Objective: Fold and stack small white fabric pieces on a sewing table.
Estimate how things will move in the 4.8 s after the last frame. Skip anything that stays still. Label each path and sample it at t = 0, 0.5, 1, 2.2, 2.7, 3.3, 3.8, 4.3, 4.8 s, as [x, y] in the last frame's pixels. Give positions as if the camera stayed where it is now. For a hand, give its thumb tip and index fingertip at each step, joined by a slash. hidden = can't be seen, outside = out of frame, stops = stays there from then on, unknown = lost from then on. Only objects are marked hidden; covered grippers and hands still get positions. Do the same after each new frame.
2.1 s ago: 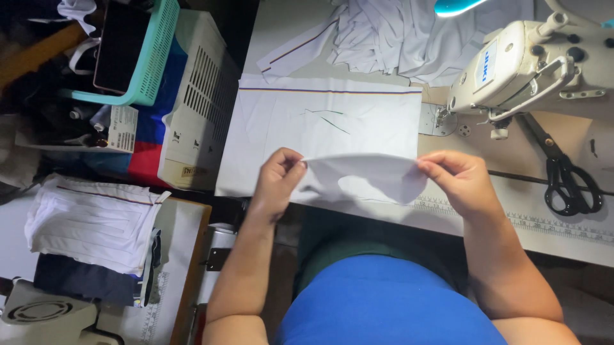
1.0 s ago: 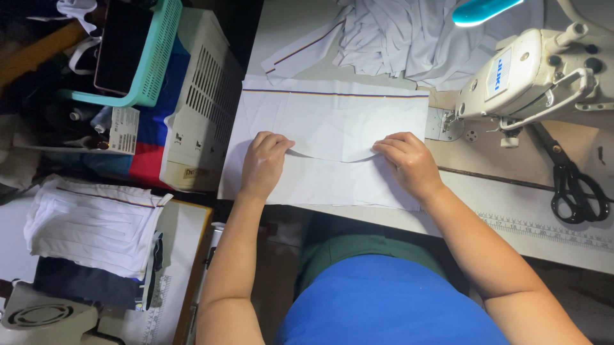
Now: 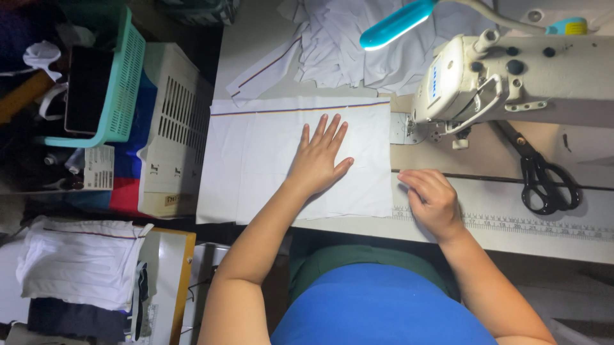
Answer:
white fabric piece: hidden hidden [365, 13] [299, 197] [301, 204] [309, 228] [280, 217] [237, 152] [249, 159]
white fabric piece: hidden hidden hidden hidden [347, 194] [422, 185] stops
left hand: [352, 161]/[345, 126] [359, 61]/[364, 51] [348, 2]/outside [258, 206]/[257, 190] [244, 206]/[248, 194] [294, 221]/[297, 205] [229, 208]/[229, 195] [194, 177]/[191, 167] [207, 187]/[208, 181]
right hand: [409, 185]/[397, 178] [417, 184]/[405, 178] [422, 182]/[408, 178] [313, 194]/[316, 185] [358, 181]/[356, 183] [336, 233]/[339, 223] [305, 205]/[307, 200] [255, 171]/[251, 172] [266, 184]/[263, 185]

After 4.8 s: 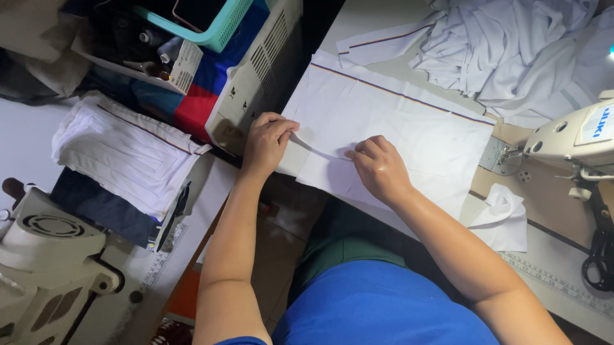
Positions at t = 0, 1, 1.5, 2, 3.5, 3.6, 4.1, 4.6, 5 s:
white fabric piece: [501, 218] [496, 220] [481, 246] [380, 172] [375, 137] [371, 131] [317, 149] [319, 155] [321, 157]
left hand: [288, 135]/[295, 130] [426, 191]/[449, 188] [461, 244]/[477, 237] [349, 164]/[349, 137] [345, 105]/[345, 107] [332, 89]/[334, 91] [282, 156]/[278, 156] [283, 165]/[280, 165] [281, 167]/[280, 164]
right hand: [355, 156]/[352, 156] [515, 232]/[539, 227] [491, 243]/[491, 235] [419, 169]/[427, 145] [423, 123]/[420, 123] [421, 107]/[420, 109] [346, 172]/[344, 173] [344, 187]/[344, 187] [344, 190]/[344, 191]

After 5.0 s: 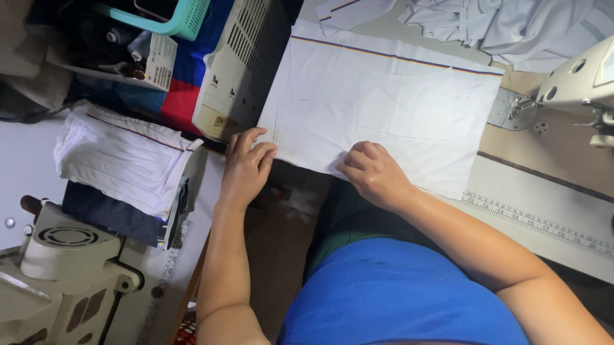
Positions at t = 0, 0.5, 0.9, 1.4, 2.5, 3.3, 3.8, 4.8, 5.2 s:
small white fabric piece: hidden hidden hidden hidden hidden outside [469, 153] [435, 166] [342, 140]
small white fabric scrap: hidden hidden hidden hidden hidden hidden [466, 167] [547, 188] [547, 188]
left hand: [275, 152]/[274, 149] [341, 151]/[337, 122] [407, 106]/[410, 61] outside outside outside [478, 131]/[478, 134] [406, 177]/[407, 168] [318, 156]/[314, 146]
right hand: [343, 168]/[344, 169] [391, 186]/[377, 178] [475, 212]/[467, 199] [481, 218]/[477, 205] [471, 212]/[461, 202] [476, 222]/[468, 213] [517, 160]/[491, 150] [478, 152]/[462, 156] [358, 100]/[357, 98]

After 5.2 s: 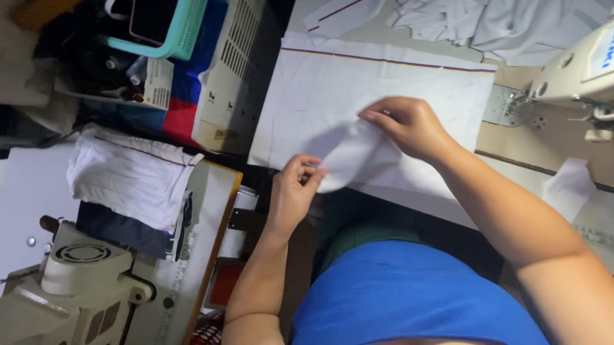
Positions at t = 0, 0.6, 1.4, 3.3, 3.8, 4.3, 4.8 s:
small white fabric piece: [347, 155] [295, 120] [296, 122] [296, 128] stops
small white fabric scrap: [570, 190] [570, 190] [570, 190] [560, 187] [496, 233] [447, 188] [379, 125]
left hand: [324, 174]/[320, 164] [278, 151]/[267, 146] [274, 157]/[262, 150] unknown
right hand: [362, 116]/[361, 113] [287, 86]/[293, 81] [287, 94]/[292, 89] [543, 212]/[554, 210] [541, 211]/[520, 218] [467, 187]/[479, 160] [407, 117]/[413, 103]

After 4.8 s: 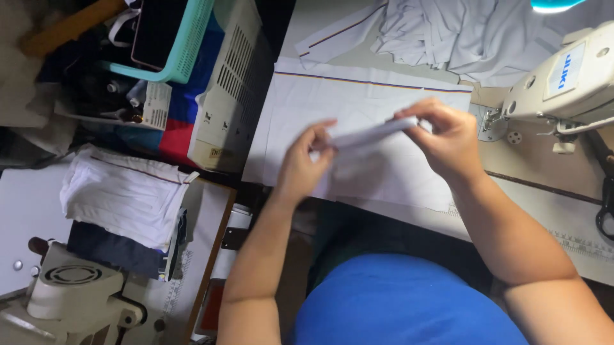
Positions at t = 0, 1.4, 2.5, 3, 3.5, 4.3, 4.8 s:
small white fabric scrap: [369, 137] [285, 60] [290, 101] stops
left hand: [334, 151]/[336, 124] [268, 56]/[272, 49] [272, 130]/[274, 125] [267, 137]/[268, 135] [267, 138]/[268, 135] [268, 137]/[270, 134] [260, 138]/[269, 131]
right hand: [395, 129]/[399, 115] [313, 70]/[308, 51] [312, 115]/[307, 112] [313, 119]/[304, 116] [339, 91]/[325, 82] [332, 76]/[335, 73] [331, 84]/[332, 75]

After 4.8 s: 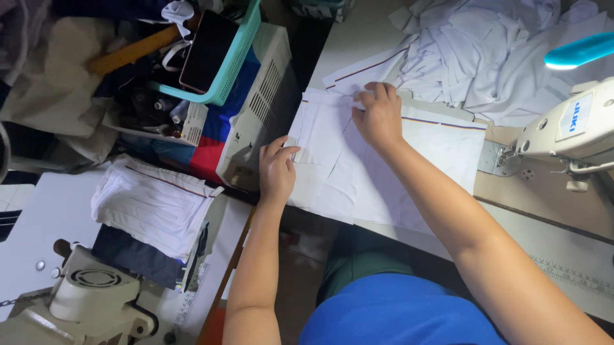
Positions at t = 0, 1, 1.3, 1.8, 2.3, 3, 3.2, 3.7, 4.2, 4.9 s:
small white fabric scrap: [321, 127] [336, 123] stops
white fabric scrap with dark stripe: hidden hidden hidden hidden hidden hidden hidden [494, 28] outside [490, 117]
left hand: [288, 156]/[298, 150] [478, 40]/[490, 30] [483, 33]/[486, 28] [473, 36]/[474, 33] [474, 32]/[474, 30] [481, 31]/[479, 29] [484, 24]/[484, 22] [483, 20]/[483, 19] outside [489, 63]/[485, 64]
right hand: [357, 112]/[359, 104] [456, 168]/[452, 162] [455, 170]/[450, 164] [450, 173]/[446, 168] [450, 174]/[446, 170] [448, 174]/[444, 170] [448, 174]/[444, 170] [449, 172]/[445, 169] [447, 172]/[443, 168] [451, 163]/[496, 120]

